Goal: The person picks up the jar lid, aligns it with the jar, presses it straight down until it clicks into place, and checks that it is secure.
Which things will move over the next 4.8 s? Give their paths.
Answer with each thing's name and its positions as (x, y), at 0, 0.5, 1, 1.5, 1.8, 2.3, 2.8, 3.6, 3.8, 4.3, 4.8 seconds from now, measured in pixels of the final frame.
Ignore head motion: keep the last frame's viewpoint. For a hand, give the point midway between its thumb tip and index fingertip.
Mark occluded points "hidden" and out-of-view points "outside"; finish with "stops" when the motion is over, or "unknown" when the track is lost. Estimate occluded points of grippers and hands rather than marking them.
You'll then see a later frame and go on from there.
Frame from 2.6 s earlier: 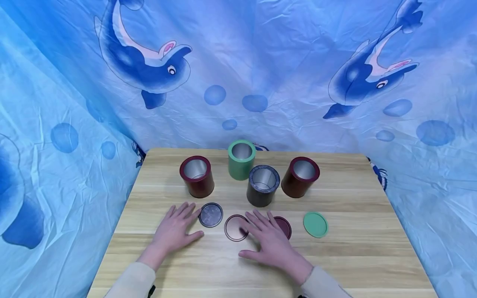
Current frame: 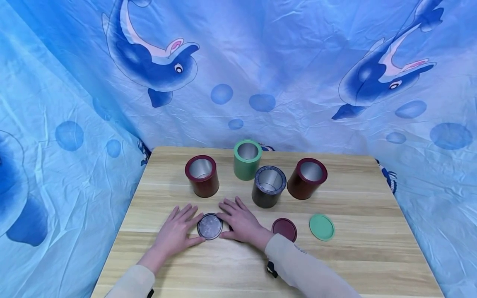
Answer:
dark gray jar lid: (210, 226) (210, 227) (211, 228) (210, 229) (208, 228) (207, 227) (213, 218) (254, 193) (262, 190) (271, 182) (272, 181)
left hand: (198, 229) (199, 230) (199, 232) (198, 233) (195, 233) (194, 231) (201, 221) (242, 195) (250, 191) (260, 182) (261, 181)

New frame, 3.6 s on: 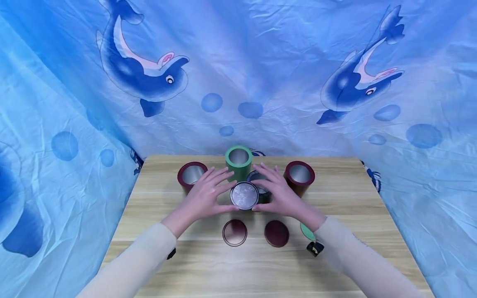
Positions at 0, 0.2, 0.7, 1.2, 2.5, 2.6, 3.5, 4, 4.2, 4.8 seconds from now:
dark gray jar lid: (244, 195) (252, 192) (260, 184) stops
left hand: (233, 198) (240, 193) (250, 185) (252, 184) unknown
right hand: (249, 198) (256, 194) (264, 187) (265, 185) stops

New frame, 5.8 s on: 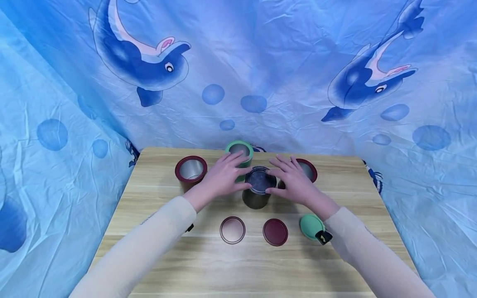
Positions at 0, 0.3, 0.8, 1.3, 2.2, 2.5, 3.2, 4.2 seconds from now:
dark red jar lid: (233, 229) (233, 229) (233, 229) (233, 229) (233, 229) (233, 230) (231, 235) (227, 243)
left hand: (248, 179) (240, 187) (230, 202) (225, 224) (226, 229) (227, 230) (225, 237) (220, 244)
right hand: (264, 183) (263, 188) (261, 201) (253, 217) (245, 239) (244, 242) (242, 244) (233, 246)

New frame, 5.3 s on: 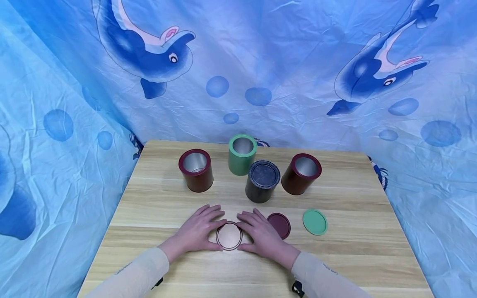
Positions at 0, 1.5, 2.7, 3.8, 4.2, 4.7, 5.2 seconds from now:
dark red jar lid: (229, 236) (220, 234) (198, 179) (192, 165) stops
left hand: (220, 238) (210, 237) (187, 184) (177, 170) stops
right hand: (232, 238) (223, 236) (201, 180) (192, 167) stops

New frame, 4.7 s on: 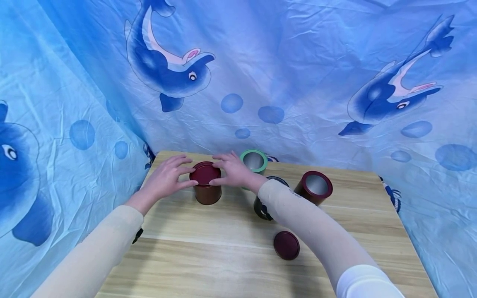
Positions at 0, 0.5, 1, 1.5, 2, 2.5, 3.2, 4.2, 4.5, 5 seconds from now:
left hand: (190, 178) (190, 178) (192, 177) (193, 176) (193, 177) (193, 177) (197, 173) (235, 203) (241, 219) (253, 236)
right hand: (205, 175) (205, 174) (205, 174) (206, 174) (205, 175) (205, 175) (211, 177) (272, 200) (283, 210) (291, 228)

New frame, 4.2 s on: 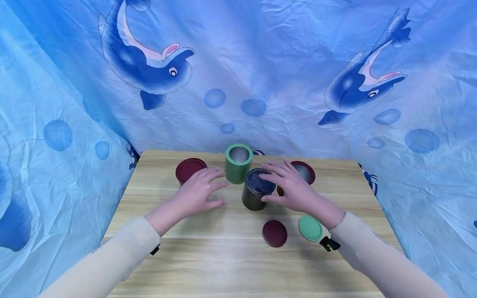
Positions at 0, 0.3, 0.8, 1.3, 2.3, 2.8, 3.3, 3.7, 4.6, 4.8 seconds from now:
dark red jar lid: (274, 233) (274, 233) (274, 233) (274, 233) (274, 234) (271, 238) (265, 243) stops
left hand: (222, 195) (229, 210) (241, 226) (249, 232) (255, 237) (256, 240) (254, 243) stops
right hand: (257, 189) (268, 198) (277, 215) (280, 232) (276, 236) (273, 241) (266, 245) stops

